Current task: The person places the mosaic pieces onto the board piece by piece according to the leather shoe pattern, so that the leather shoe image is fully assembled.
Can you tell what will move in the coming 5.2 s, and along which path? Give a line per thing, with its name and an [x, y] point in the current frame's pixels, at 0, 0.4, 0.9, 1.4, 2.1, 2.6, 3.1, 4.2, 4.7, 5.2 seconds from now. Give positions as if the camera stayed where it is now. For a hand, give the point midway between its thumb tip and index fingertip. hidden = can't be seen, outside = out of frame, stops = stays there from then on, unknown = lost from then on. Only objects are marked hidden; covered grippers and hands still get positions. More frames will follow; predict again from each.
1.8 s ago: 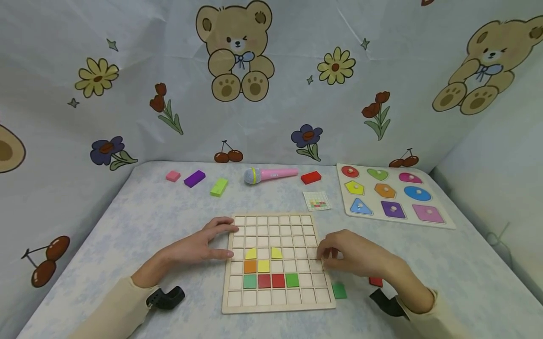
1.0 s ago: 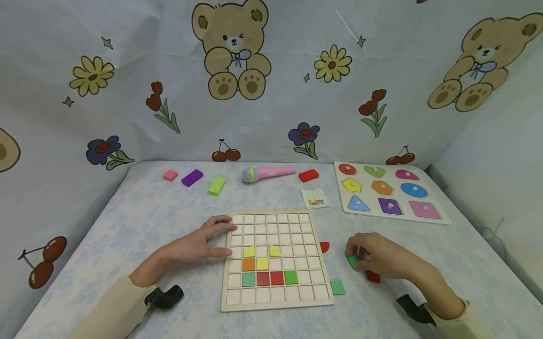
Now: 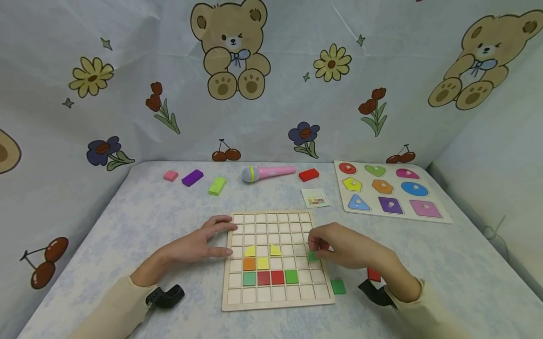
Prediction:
green square mosaic tile: [312, 256] [304, 269] [305, 276] stops
green square mosaic tile: [338, 286] [338, 286] [338, 286] [338, 286] [338, 286] [336, 286] [338, 284] [282, 256] [276, 264] [276, 264]
right hand: [317, 258] [306, 268] [306, 275] [307, 274] [332, 271] [339, 290] [343, 287] [288, 257] [281, 263] [288, 263]

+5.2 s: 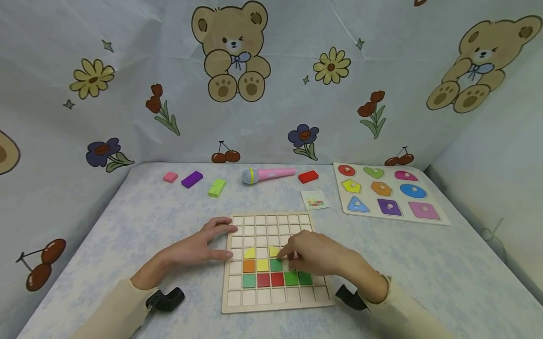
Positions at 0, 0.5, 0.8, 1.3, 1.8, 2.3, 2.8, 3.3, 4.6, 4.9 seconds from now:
red square mosaic tile: [374, 280] [374, 280] [374, 280] [374, 275] [356, 267] [312, 256] [290, 261] stops
right hand: [288, 264] [340, 271] [360, 277] [374, 283] [357, 274] [315, 262] [291, 266] [294, 264] [330, 250] [328, 245]

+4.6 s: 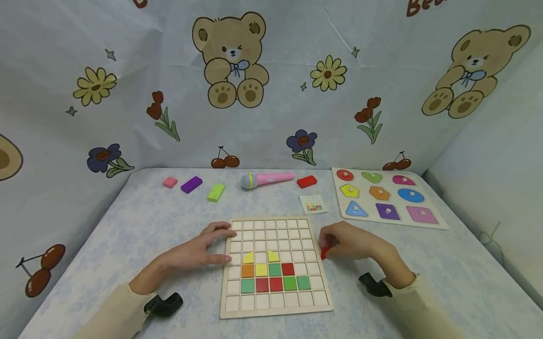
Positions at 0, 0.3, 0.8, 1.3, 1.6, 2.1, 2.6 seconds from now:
red quarter-circle mosaic tile: [324, 252] [322, 245] [307, 255] [301, 264] [301, 266] stops
right hand: [328, 253] [326, 249] [312, 261] [306, 270] stops

